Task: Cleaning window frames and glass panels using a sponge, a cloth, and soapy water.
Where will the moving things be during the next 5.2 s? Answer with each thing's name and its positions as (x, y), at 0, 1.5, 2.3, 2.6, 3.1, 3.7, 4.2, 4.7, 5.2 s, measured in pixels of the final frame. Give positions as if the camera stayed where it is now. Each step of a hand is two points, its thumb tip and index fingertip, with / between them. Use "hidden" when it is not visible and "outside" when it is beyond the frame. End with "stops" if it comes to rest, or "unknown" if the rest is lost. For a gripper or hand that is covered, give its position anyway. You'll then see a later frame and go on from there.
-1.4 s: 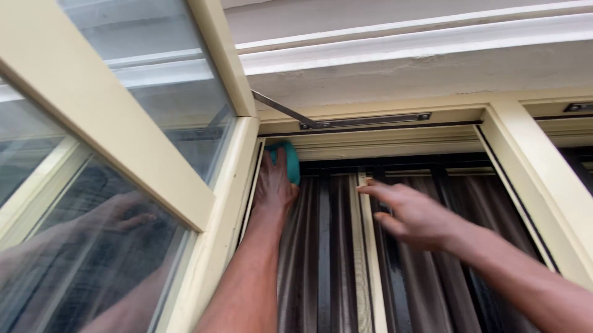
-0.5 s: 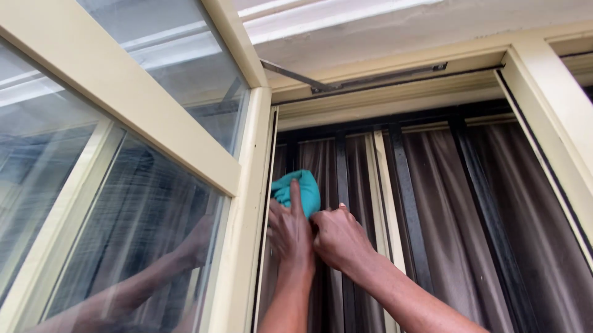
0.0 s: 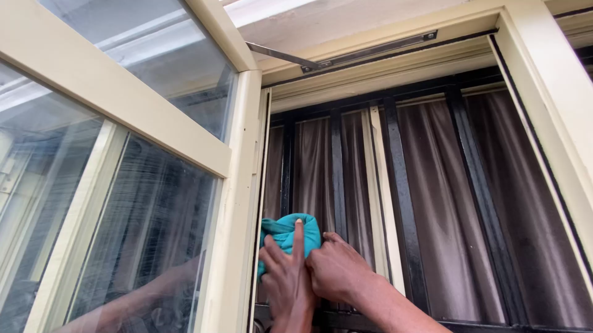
teal cleaning cloth: (291, 239) (333, 166) (341, 304) (323, 280) (317, 293) outside outside outside outside
left hand: (292, 261)/(294, 216) (371, 168)/(339, 129) (355, 297)/(321, 260) (339, 310)/(314, 272) outside/(304, 326) outside outside outside (464, 313)/(440, 289)
right hand: (319, 277)/(320, 279) (355, 230)/(349, 215) (373, 298)/(375, 288) (391, 306)/(382, 288) outside outside outside/(437, 306) outside/(407, 328) outside/(470, 287)

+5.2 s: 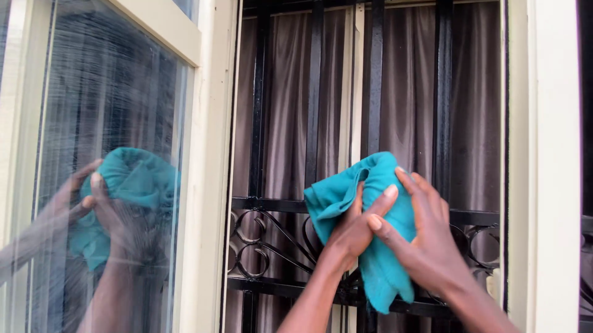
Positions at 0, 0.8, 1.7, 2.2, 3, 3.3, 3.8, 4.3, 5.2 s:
teal cleaning cloth: (371, 217) (383, 214) (289, 233) (274, 279) (328, 268) (331, 262) (369, 299) (393, 224) (390, 260)
left hand: (391, 191)/(380, 177) (366, 238)/(357, 213) (269, 257)/(262, 234) (274, 313)/(257, 301) (311, 256)/(315, 227) (312, 243)/(316, 235) (337, 276)/(334, 269) (374, 238)/(375, 222) (368, 278)/(355, 263)
right hand: (374, 220)/(405, 175) (402, 246)/(397, 212) (316, 245)/(304, 218) (262, 285)/(255, 262) (333, 262)/(342, 247) (336, 253)/(349, 246) (374, 275)/(373, 254) (414, 235)/(412, 206) (428, 275)/(434, 236)

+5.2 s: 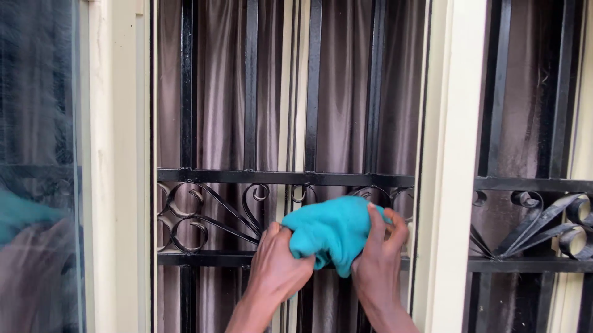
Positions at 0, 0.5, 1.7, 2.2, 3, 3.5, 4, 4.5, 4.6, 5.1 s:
teal cleaning cloth: (332, 231) (320, 207) (313, 191) (315, 216) (312, 215) (313, 231) (327, 254) (338, 261) (343, 254) (341, 245)
left hand: (311, 250)/(299, 236) (315, 201)/(275, 199) (314, 195)/(284, 189) (304, 218)/(287, 215) (296, 209)/(278, 221) (295, 226)/(273, 240) (322, 237)/(326, 211) (338, 230)/(334, 212) (334, 234)/(335, 215) (336, 222)/(332, 205)
right hand: (366, 242)/(373, 206) (340, 215)/(358, 185) (343, 195)/(357, 183) (345, 213)/(352, 194) (341, 209)/(352, 186) (345, 216)/(347, 185) (349, 232)/(349, 198) (346, 206)/(357, 200) (350, 212)/(354, 207) (348, 207)/(351, 196)

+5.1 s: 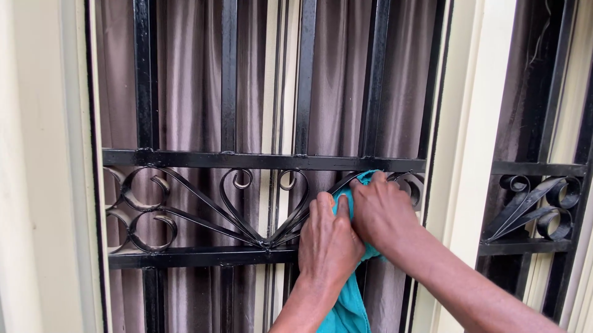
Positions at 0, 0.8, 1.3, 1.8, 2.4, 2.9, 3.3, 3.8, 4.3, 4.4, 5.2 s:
teal cleaning cloth: (353, 253) (350, 244) (351, 246) (316, 234) (321, 252) (324, 262) (327, 259) (328, 279) (326, 285) (327, 286) (338, 285)
left hand: (348, 225)/(342, 201) (343, 227)/(337, 195) (344, 218)/(342, 190) (330, 183)/(339, 172) (323, 213)/(328, 207) (327, 220)/(329, 212) (324, 237)/(331, 229) (333, 243)/(339, 235) (328, 259)/(335, 248) (327, 260)/(335, 249) (324, 253)/(329, 239)
right hand: (358, 202)/(359, 186) (351, 199)/(356, 182) (356, 191)/(355, 170) (363, 191)/(362, 185) (357, 214)/(355, 187) (353, 213)/(349, 196) (347, 233)/(357, 228) (357, 265)/(358, 245) (355, 264)/(367, 230) (358, 262)/(367, 229) (356, 247)/(345, 216)

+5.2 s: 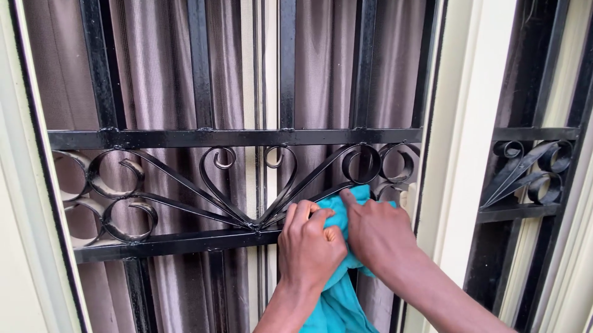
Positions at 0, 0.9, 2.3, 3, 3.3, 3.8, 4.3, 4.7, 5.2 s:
teal cleaning cloth: (339, 259) (330, 263) (265, 242) (179, 192) (183, 246) (120, 262) (246, 218) (325, 245) (312, 253)
left hand: (324, 229)/(329, 215) (315, 241)/(323, 229) (253, 213)/(248, 204) (175, 178)/(144, 148) (198, 244)/(166, 219) (122, 278)/(102, 284) (275, 222)/(234, 204) (363, 253)/(358, 225) (322, 300)/(288, 248)
right hand: (356, 221)/(344, 190) (347, 234)/(357, 207) (277, 233)/(272, 194) (209, 222)/(202, 160) (225, 282)/(206, 227) (157, 309)/(126, 271) outside/(273, 313) (351, 274)/(363, 234) (337, 255)/(351, 238)

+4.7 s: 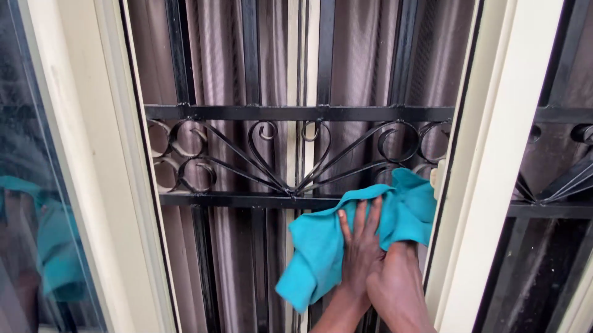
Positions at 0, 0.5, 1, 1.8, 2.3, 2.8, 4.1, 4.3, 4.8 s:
teal cleaning cloth: (357, 227) (343, 233) (351, 257) (347, 298) (343, 311) (340, 283) (365, 320) (361, 305) outside
left hand: (394, 241)/(394, 213) (348, 276)/(319, 224) (327, 300)/(306, 250) (331, 321)/(313, 289) outside/(306, 299) (325, 302)/(310, 272) (362, 332)/(345, 290) (370, 314)/(344, 279) outside
right hand: (378, 258)/(397, 223) (367, 238)/(386, 224) (353, 265)/(378, 252) (350, 305)/(373, 289) (348, 315)/(368, 296) (345, 287)/(370, 275) outside outside/(359, 332) outside

